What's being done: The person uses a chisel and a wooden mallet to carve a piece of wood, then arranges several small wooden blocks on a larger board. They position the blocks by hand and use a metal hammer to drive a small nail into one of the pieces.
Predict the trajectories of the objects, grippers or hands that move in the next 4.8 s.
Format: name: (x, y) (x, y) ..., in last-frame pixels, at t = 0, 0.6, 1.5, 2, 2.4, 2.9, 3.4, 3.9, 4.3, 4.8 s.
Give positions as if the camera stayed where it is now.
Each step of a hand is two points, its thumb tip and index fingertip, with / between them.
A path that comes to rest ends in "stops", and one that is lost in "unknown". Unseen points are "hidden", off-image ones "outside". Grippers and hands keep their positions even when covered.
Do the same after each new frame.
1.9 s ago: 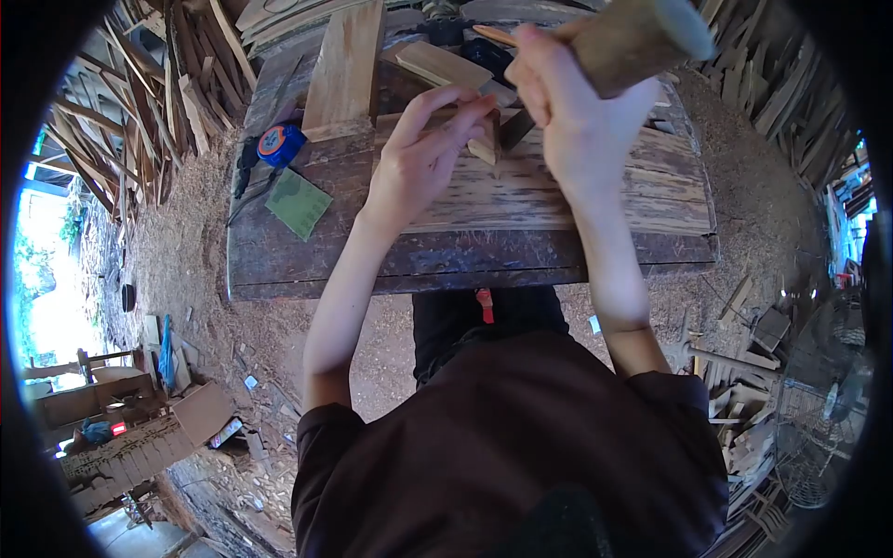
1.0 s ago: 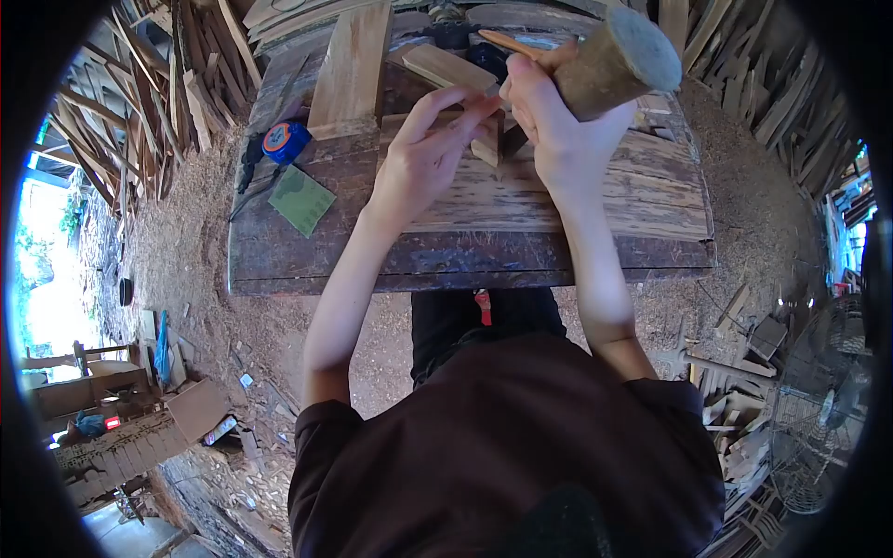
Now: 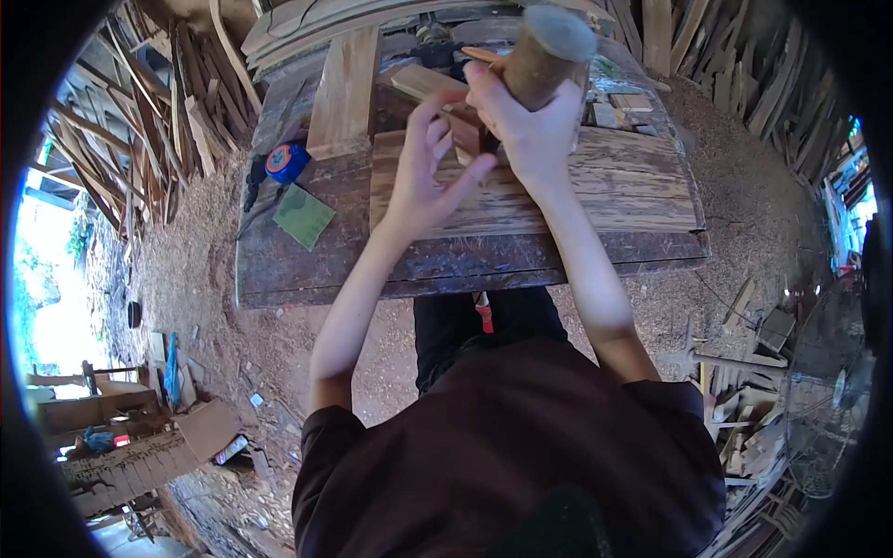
wooden-handled chisel: (532, 75) (497, 66) (510, 47) (518, 57) (523, 80) (503, 76) (357, 81) (408, 80) (434, 86) (458, 86)
claw hammer: hidden (569, 110) (701, 48) (740, 80) (745, 94) (757, 84) (602, 149) (584, 171) (557, 174) (557, 174)
long brown wooden block: (465, 134) (467, 130) (468, 125) (471, 128) (470, 128) (465, 128) (382, 133) (422, 138) (435, 146) (441, 142)
left hand: (486, 152)/(455, 93) (503, 142)/(482, 119) (509, 139)/(483, 117) (503, 145)/(488, 121) (509, 143)/(488, 119) (505, 135)/(488, 107) (419, 114)/(410, 101) (457, 136)/(438, 106) (472, 151)/(455, 114) (483, 159)/(462, 130)
right hand: (470, 71)/(480, 85) (555, 67)/(577, 63) (666, 36)/(669, 54) (680, 39)/(685, 48) (686, 52)/(695, 67) (708, 38)/(707, 68) (609, 176)/(631, 159) (596, 193)/(610, 152) (504, 154)/(491, 55) (418, 50)/(431, 51)

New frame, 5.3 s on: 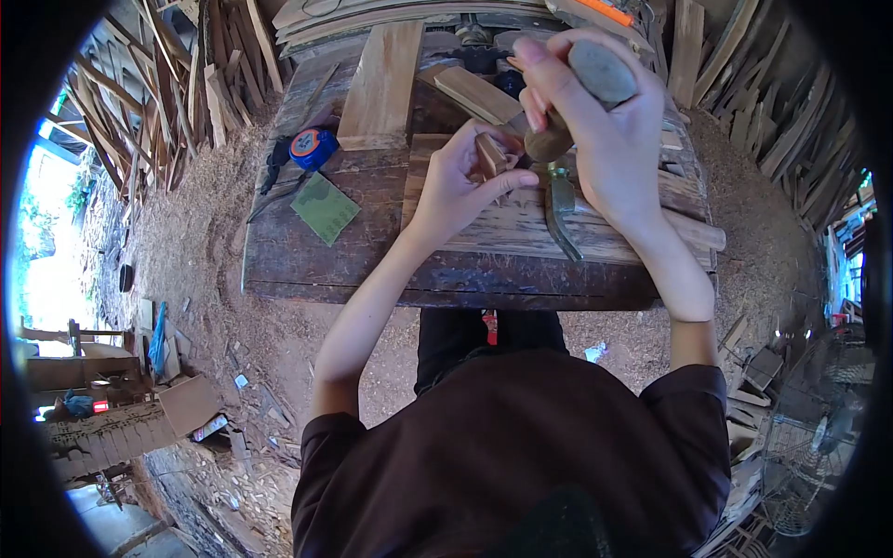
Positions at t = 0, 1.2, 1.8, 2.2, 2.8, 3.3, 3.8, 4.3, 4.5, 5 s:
wooden-handled chisel: (561, 123) (584, 128) (583, 118) (577, 112) (583, 119) (587, 120) (577, 125) (571, 135) (575, 135) (568, 136)
claw hammer: (593, 209) (593, 209) (593, 209) (615, 209) (786, 189) (845, 170) (796, 161) (773, 189) (821, 173) (663, 144)
long brown wooden block: (490, 156) (509, 169) (518, 167) (523, 160) (524, 165) (523, 165) stops
left hand: (532, 181)/(513, 146) (548, 201)/(523, 166) (559, 186)/(541, 164) (563, 185)/(547, 164) (563, 190)/(545, 168) (559, 191)/(548, 159) stops
right hand: (534, 55)/(537, 66) (556, 53)/(563, 70) (609, 101)/(596, 79) (601, 210)/(615, 175) (793, 162)/(755, 148) unknown

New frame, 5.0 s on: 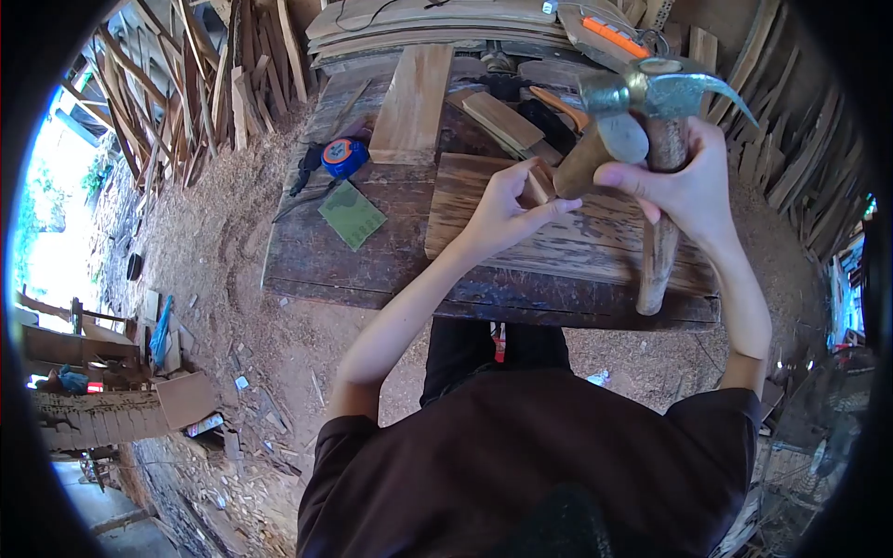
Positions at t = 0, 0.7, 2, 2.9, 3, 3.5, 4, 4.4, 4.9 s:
wooden-handled chisel: (586, 160) (597, 161) (634, 205) (687, 136) (678, 132) (635, 129) stops
claw hammer: (666, 167) (674, 175) (714, 239) (714, 195) (699, 176) (690, 182) (735, 239) (719, 275) (719, 270)
long brown wooden block: (539, 183) (536, 186) (486, 173) (486, 184) (489, 184) (505, 187) (507, 189) (510, 189) (527, 189)
left hand: (573, 206)/(563, 181) (572, 217)/(560, 181) (442, 128)/(494, 126) (502, 184)/(477, 129) (503, 188)/(475, 127) (521, 187)/(505, 141) (517, 164)/(520, 151) (512, 178)/(527, 154) (533, 192)/(538, 176)
right hand: (600, 167)/(617, 137) (616, 145)/(625, 152) (693, 198)/(699, 222) (717, 141)/(714, 152) (703, 131)/(702, 145) (669, 122)/(669, 139) (723, 201)/(722, 193) (717, 241)/(725, 216) (708, 233)/(716, 205)

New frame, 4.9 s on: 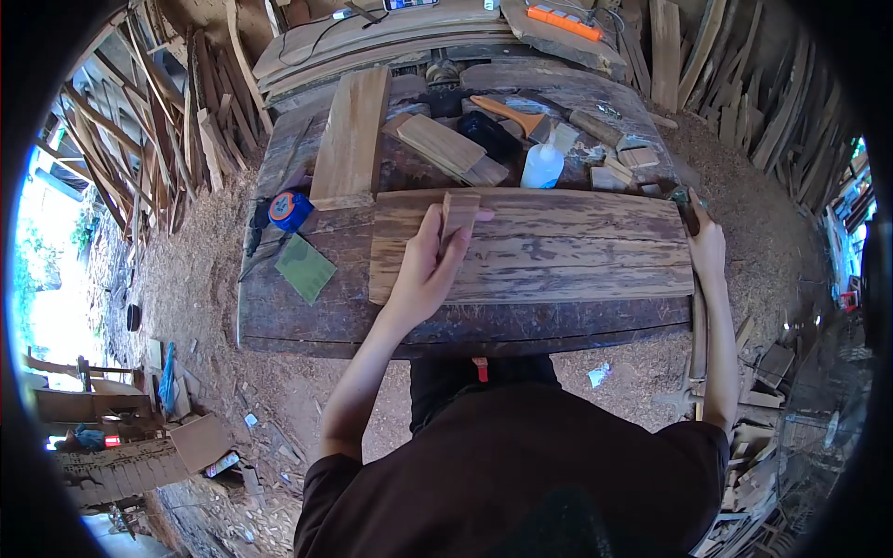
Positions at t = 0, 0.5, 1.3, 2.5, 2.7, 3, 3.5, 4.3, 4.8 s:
long brown wooden block: (458, 226) (433, 249) (433, 248) (435, 243) (460, 248) (478, 246) (484, 260) (475, 290) (476, 285)
narrow pale wooden block: (618, 169) (618, 169) (618, 169) (620, 167) (619, 166) (630, 159) (570, 214) (505, 275) (505, 275)
left hand: (464, 229)/(469, 209) (442, 241)/(452, 226) (441, 245)/(453, 218) (453, 258)/(441, 215) (464, 267)/(455, 230) (465, 261)/(459, 233) (455, 261)/(454, 239) (494, 297)/(491, 261) (492, 291)/(490, 263)
right hand: (686, 223)/(692, 191) (675, 222)/(683, 190) (676, 204)/(682, 175) (625, 181)/(628, 174) (626, 183)/(630, 176) (635, 170)/(640, 167) (589, 228)/(589, 207) (526, 291)/(520, 270) (532, 288)/(528, 270)

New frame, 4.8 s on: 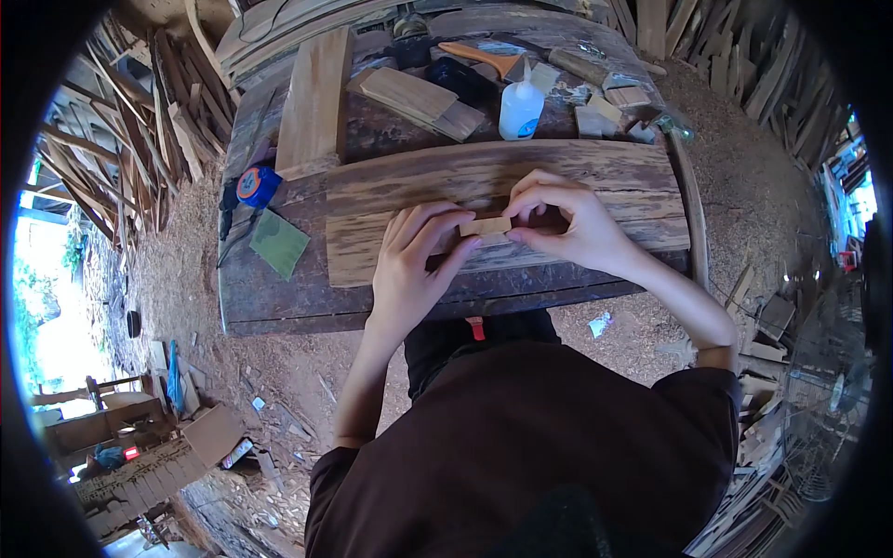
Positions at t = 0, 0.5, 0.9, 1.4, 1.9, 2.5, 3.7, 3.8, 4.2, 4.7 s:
long brown wooden block: (453, 240) (435, 220) (471, 235) (479, 245) (464, 242) (431, 200) (458, 217) stops
narrow pale wooden block: (486, 226) (501, 201) (575, 167) stops
wide pale wooden block: (606, 109) (606, 109) (606, 109) (600, 103) (617, 92) (602, 256) (534, 213) stops
small gray-brown wooden block: (590, 123) (590, 123) (590, 123) (590, 123) (590, 123) (590, 123) (590, 114) (597, 111) (594, 113) (526, 230)
left hand: (473, 246)/(466, 214) (450, 236)/(426, 197) (480, 245)/(455, 208) (491, 258)/(469, 218) (473, 262)/(447, 215) (430, 214)/(430, 193) (461, 227)/(443, 186) (458, 227)/(439, 187) (457, 232)/(440, 191) (516, 278)/(483, 187)
right hand: (516, 238)/(511, 219) (537, 216)/(539, 200) (598, 185)/(604, 165) (606, 112)/(609, 98) (615, 105)/(622, 92) (598, 275)/(610, 244) (580, 130)/(605, 112) (588, 129)/(607, 111) (595, 129)/(603, 112) (536, 235)/(517, 197)

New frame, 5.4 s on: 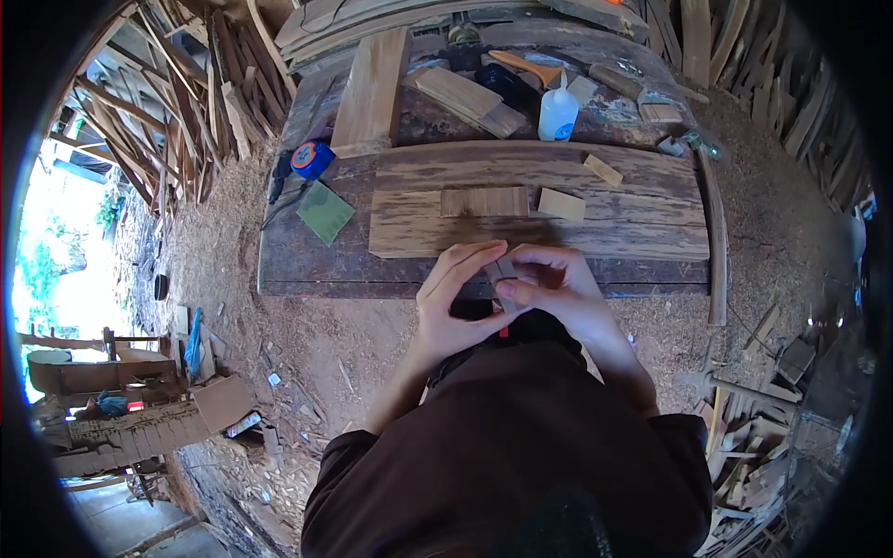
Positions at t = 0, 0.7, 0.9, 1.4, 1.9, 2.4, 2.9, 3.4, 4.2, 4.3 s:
long brown wooden block: (484, 202) (484, 202) (484, 202) (484, 202) (451, 200) (455, 190) (461, 171) stops
small gray-brown wooden block: (502, 276) (525, 258) (514, 228) (458, 214) (374, 237) (423, 228) (463, 225) (458, 221) (418, 159) (425, 157)
small square wooden block: hidden hidden hidden hidden hidden hidden hidden (493, 196) (499, 149) (500, 150)
left hand: (513, 301)/(498, 245) (532, 279)/(524, 224) (525, 256)/(512, 199) (480, 239)/(450, 186) (400, 253)/(356, 211) (438, 254)/(403, 200) (473, 250)/(446, 192) (464, 240)/(444, 176) (407, 170)/(401, 146) (415, 164)/(410, 139)
right hand: (504, 286)/(493, 263) (532, 264)/(524, 241) (584, 231)/(575, 213) (547, 243)/(549, 210) (482, 218)/(468, 195) (484, 184)/(472, 165) (495, 225)/(492, 202) (509, 223)/(500, 186) (508, 171)/(488, 139) (510, 173)/(490, 141)

